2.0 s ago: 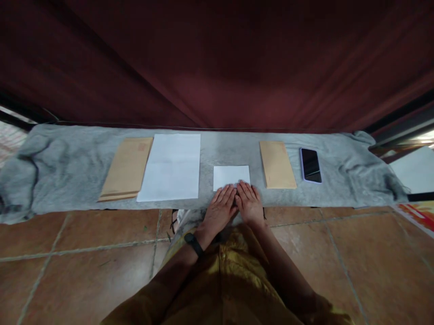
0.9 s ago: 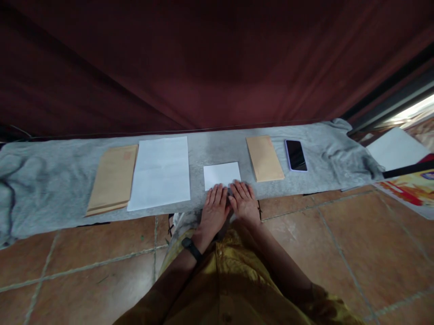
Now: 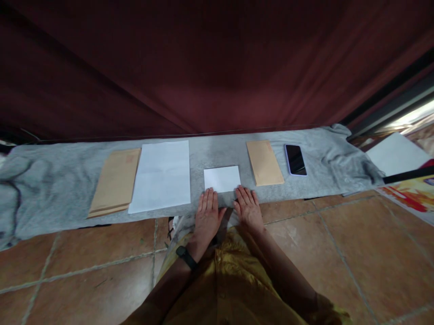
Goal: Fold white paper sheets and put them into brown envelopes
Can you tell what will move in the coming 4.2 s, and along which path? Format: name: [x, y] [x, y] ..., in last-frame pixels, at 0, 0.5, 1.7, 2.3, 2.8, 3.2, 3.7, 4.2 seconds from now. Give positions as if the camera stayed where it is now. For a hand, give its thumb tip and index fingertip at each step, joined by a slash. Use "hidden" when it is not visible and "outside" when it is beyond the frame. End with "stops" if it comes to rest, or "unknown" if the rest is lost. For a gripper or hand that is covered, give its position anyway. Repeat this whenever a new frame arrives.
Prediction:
left hand: [224, 209]/[217, 193] [224, 208]/[222, 193] [234, 207]/[234, 192] [233, 207]/[227, 192] [226, 208]/[220, 192] [222, 209]/[214, 193] [228, 209]/[224, 193] [225, 210]/[222, 193]
right hand: [235, 203]/[235, 190] [230, 201]/[227, 189] [232, 184]/[231, 174] [232, 183]/[230, 173] [229, 189]/[231, 174] [230, 189]/[231, 174] [232, 187]/[231, 174] [238, 186]/[231, 175]

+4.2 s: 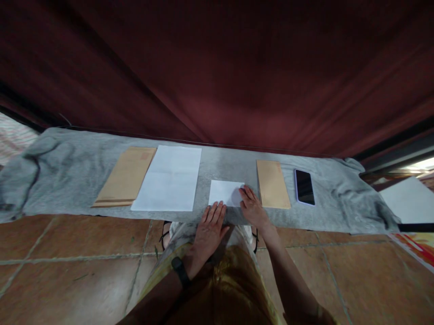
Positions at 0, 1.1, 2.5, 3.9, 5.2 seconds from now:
folded white paper sheet: [227, 193] [234, 189] [234, 192] [234, 195] [241, 189]
left hand: [225, 226]/[226, 207] [217, 216]/[217, 199] [224, 231]/[228, 211] [221, 232]/[228, 215] [224, 202]/[225, 204]
right hand: [242, 203]/[237, 189] [246, 198]/[246, 199] [226, 197]/[221, 190] [247, 215]/[244, 200] [247, 207]/[244, 196]

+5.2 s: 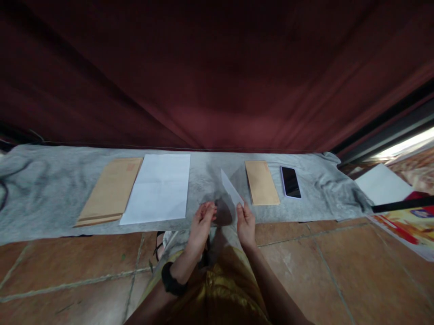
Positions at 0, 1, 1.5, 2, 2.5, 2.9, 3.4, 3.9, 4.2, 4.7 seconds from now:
folded white paper sheet: [232, 190] [226, 208] [229, 202] [229, 199] [228, 199] [228, 199] [224, 200] [223, 202] stops
left hand: [215, 205]/[217, 207] [218, 213]/[217, 215] [216, 195]/[220, 192] [222, 189]/[228, 187] [227, 234]/[223, 216] [225, 233]/[222, 215] [217, 232]/[223, 219] [217, 233]/[220, 217] [139, 208]/[126, 197] [101, 219]/[99, 214]
right hand: [239, 207]/[235, 197] [237, 214]/[236, 213] [232, 214]/[230, 218] [228, 222]/[225, 209] [225, 227]/[223, 212] [235, 228]/[232, 212] [220, 217]/[215, 204] [214, 205]/[210, 195] stops

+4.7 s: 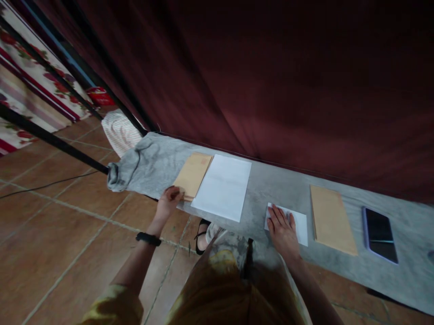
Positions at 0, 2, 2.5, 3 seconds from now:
brown envelope: [192, 176] [241, 190] [236, 203] [234, 229]
left hand: [181, 194]/[180, 190] [235, 213]/[239, 208] [252, 240]/[261, 218] [232, 248]/[249, 215]

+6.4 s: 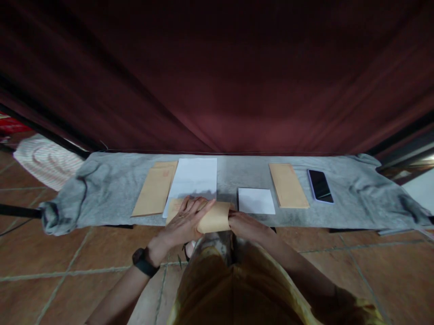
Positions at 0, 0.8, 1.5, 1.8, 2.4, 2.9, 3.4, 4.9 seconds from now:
brown envelope: [199, 215] [191, 200] stops
left hand: [199, 228]/[214, 201] [192, 214]/[203, 186] [219, 221]/[226, 199] [251, 240]/[252, 219] [248, 233]/[251, 214] [246, 230]/[250, 212] [245, 218]/[238, 202] [229, 219]/[236, 199]

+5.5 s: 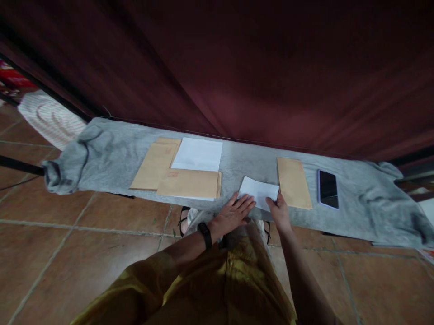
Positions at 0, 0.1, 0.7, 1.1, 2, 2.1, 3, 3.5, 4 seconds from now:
left hand: [247, 222]/[256, 205] [246, 222]/[256, 205] [249, 222]/[257, 207] [246, 222]/[254, 204] [246, 220]/[250, 202] [246, 220]/[250, 202] [241, 218]/[244, 201] [237, 216]/[241, 199] [238, 217]/[246, 201]
right hand: [267, 198]/[269, 191] [269, 199]/[272, 190] [262, 205]/[264, 196] [265, 206]/[265, 195] [270, 199]/[266, 188] [270, 199]/[267, 188] [256, 216]/[255, 201] [263, 219]/[264, 204] [257, 215]/[257, 202]

